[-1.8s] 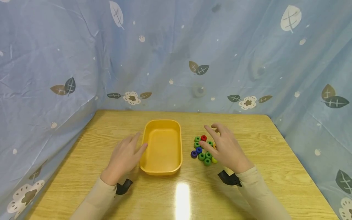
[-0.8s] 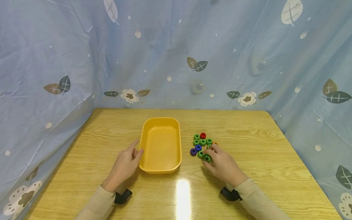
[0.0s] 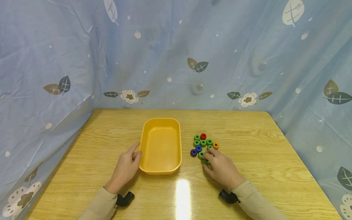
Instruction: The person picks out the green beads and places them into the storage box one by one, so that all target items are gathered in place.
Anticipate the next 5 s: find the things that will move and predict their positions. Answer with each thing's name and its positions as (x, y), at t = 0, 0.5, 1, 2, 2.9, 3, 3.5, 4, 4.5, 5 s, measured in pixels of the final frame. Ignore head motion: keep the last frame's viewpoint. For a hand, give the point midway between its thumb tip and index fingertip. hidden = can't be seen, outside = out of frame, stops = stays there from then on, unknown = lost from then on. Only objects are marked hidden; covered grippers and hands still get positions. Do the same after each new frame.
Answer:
green bead: (207, 161) (207, 162) (206, 162) (179, 135) (156, 132) (155, 132) (153, 133) stops
right hand: (204, 164) (205, 165) (205, 164) (177, 138) (153, 133) stops

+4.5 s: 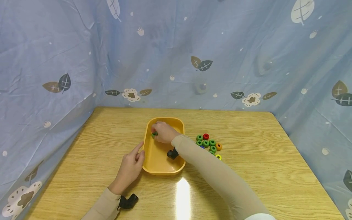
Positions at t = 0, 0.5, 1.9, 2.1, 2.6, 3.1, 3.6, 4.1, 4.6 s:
right hand: (153, 136) (154, 135) (165, 132) (170, 133) (187, 138) (199, 148) (203, 153) (202, 156) (203, 157)

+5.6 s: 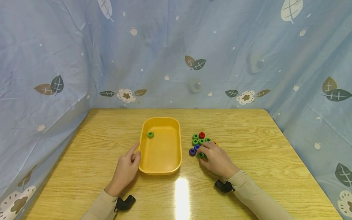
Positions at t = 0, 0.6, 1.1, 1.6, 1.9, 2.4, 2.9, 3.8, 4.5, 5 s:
green bead: (201, 155) (201, 156) (200, 153) (201, 152) (200, 148) (194, 142) (186, 136) (168, 129) (158, 127) (157, 130)
right hand: (199, 158) (199, 158) (199, 155) (199, 153) (199, 151) (192, 144) (185, 138) (167, 130) (156, 129) (155, 132)

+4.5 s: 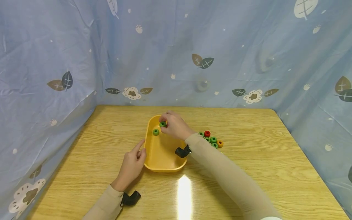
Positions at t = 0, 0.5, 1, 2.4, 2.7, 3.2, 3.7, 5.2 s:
green bead: (163, 124) (162, 127) (162, 129) (163, 133) stops
right hand: (161, 126) (159, 129) (160, 132) (164, 128) (167, 128) (172, 133) (181, 138) (210, 149)

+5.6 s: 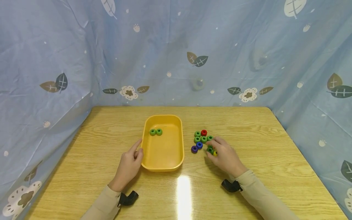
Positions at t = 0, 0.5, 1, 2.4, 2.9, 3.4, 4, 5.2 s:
green bead: (211, 150) (211, 151) (209, 151) (208, 151) (207, 148) (198, 142) (177, 136) (159, 130)
right hand: (208, 150) (207, 151) (208, 152) (207, 152) (207, 150) (196, 144) (176, 138) (155, 133)

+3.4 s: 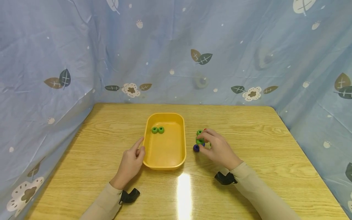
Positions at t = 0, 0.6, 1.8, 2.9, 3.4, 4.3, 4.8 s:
green bead: (200, 141) (180, 135) (161, 129) (154, 132) stops
right hand: (199, 143) (178, 137) (157, 131) (151, 135) (152, 134) (152, 133) (155, 128)

